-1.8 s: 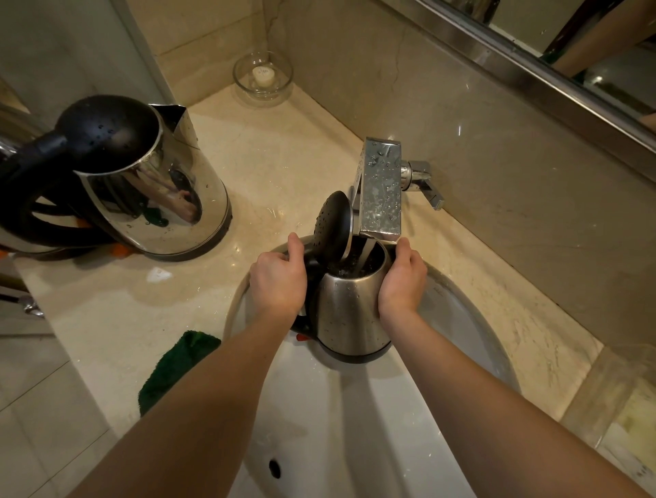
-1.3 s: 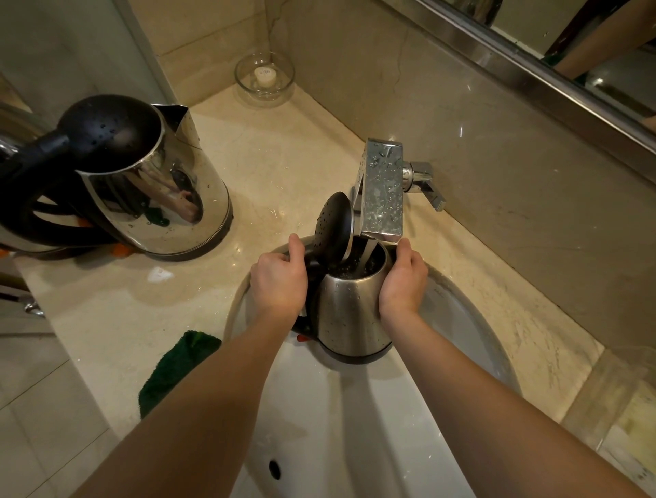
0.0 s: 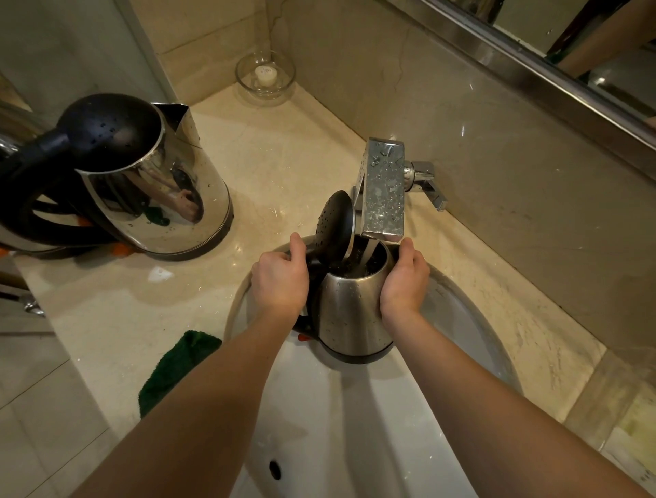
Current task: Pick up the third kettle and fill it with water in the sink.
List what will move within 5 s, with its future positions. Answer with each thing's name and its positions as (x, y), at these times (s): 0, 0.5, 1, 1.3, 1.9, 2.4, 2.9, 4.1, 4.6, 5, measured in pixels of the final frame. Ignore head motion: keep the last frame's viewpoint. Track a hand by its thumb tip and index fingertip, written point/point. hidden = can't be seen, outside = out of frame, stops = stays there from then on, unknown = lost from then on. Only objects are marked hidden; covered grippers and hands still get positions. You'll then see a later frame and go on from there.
brushed steel kettle with black lid: (352, 300) (351, 300) (351, 300) (351, 300) (353, 301) (354, 300) (355, 299) (361, 305) (355, 320) (333, 327)
left hand: (294, 232)/(303, 273) (293, 232)/(301, 274) (294, 233)/(301, 274) (294, 233)/(302, 274) (295, 234)/(303, 275) (294, 235)/(302, 275) (289, 237)/(302, 276) (298, 244)/(308, 286) (293, 264)/(298, 304) (255, 245)/(253, 308)
right hand: (408, 239)/(388, 255) (407, 239)/(386, 255) (407, 239)/(386, 254) (407, 238)/(386, 253) (408, 239)/(386, 256) (411, 239)/(388, 254) (444, 216)/(424, 217) (429, 248)/(403, 267) (439, 268)/(407, 272) (451, 267)/(407, 280)

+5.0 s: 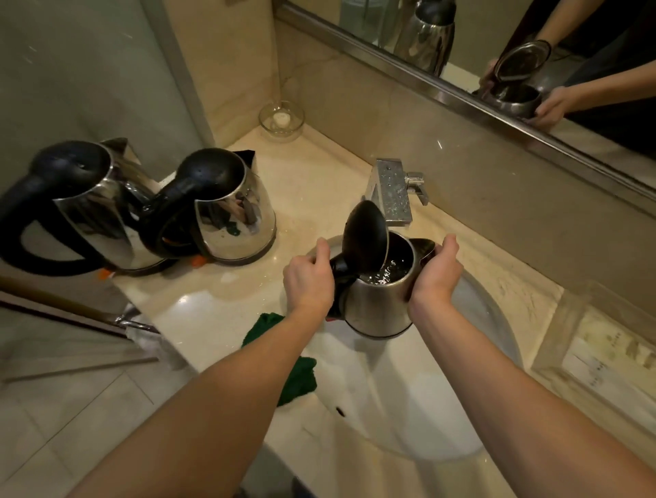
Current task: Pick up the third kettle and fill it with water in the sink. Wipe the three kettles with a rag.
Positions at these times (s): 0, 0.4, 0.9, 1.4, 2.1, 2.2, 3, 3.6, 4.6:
brushed steel kettle with black lid: (376, 285) (307, 286) (194, 284) (158, 292) (173, 290) (153, 292) (168, 292) (166, 301) (144, 298)
green rag: (288, 368) (288, 368) (288, 368) (288, 368) (288, 368) (288, 368) (288, 368) (288, 368) (243, 320)
left hand: (317, 237)/(324, 278) (241, 221)/(245, 273) (99, 240)/(146, 291) (57, 259)/(115, 306) (103, 259)/(130, 301) (101, 260)/(129, 302) (98, 256)/(128, 309) (112, 269)/(159, 307) (118, 268)/(128, 327)
right hand: (447, 236)/(420, 249) (395, 224)/(366, 245) (283, 203)/(257, 232) (247, 218)/(215, 243) (244, 225)/(220, 235) (236, 226)/(232, 232) (240, 241)/(254, 260) (269, 290)/(281, 304) (251, 306)/(244, 309)

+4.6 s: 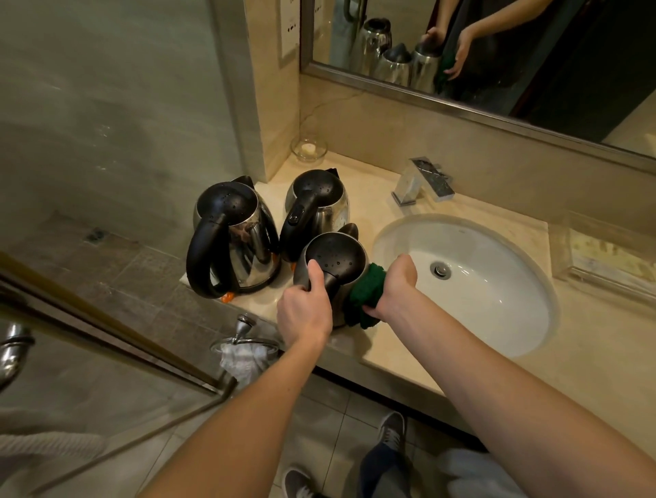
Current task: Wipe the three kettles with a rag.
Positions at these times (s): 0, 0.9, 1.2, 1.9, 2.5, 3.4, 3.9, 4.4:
brushed steel kettle with black lid: (331, 277) (333, 262) (333, 250) (336, 247) (341, 252) (345, 256) stops
green rag: (363, 296) (347, 301) (342, 300) (348, 288) (361, 281) (369, 287) (379, 265) (383, 275)
left hand: (310, 259)/(319, 305) (306, 242)/(315, 282) (306, 231)/(317, 269) (302, 227)/(307, 252) (313, 224)/(314, 262) (303, 229)/(312, 254) (304, 223)/(310, 255) (308, 220)/(309, 254)
right hand: (396, 267)/(386, 274) (374, 258)/(355, 273) (374, 250)/(353, 275) (373, 236)/(353, 261) (381, 234)/(373, 255) (386, 236)/(382, 256) (392, 220)/(378, 241) (401, 221)/(379, 251)

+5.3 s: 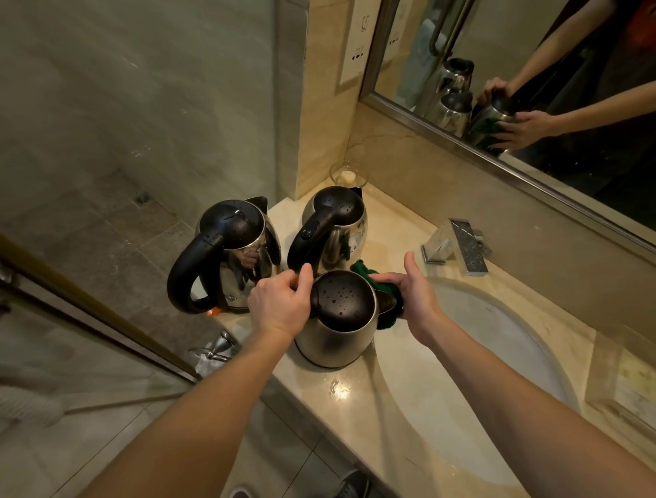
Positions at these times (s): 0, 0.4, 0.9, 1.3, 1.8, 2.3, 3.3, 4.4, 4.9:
brushed steel kettle with black lid: (339, 317) (337, 319) (336, 323) (335, 324) (335, 324) (334, 324) (334, 328) (328, 333) (335, 331)
green rag: (381, 293) (385, 324) (375, 289) (378, 298) (353, 281) (348, 278) (346, 276) (347, 286) (397, 343)
left hand: (304, 264)/(299, 300) (308, 261)/(300, 298) (312, 261)/(301, 297) (310, 261)/(299, 295) (309, 260)/(297, 297) (306, 262)/(298, 294) (308, 259)/(302, 293) (311, 260)/(305, 287) (312, 263)/(301, 301)
right hand: (409, 256)/(366, 281) (394, 269)/(361, 292) (396, 256)/(359, 281) (384, 264)/(356, 290) (363, 251)/(337, 284) (363, 242)/(338, 279) (356, 256)/(332, 278) (333, 329)/(337, 285) (439, 281)/(392, 307)

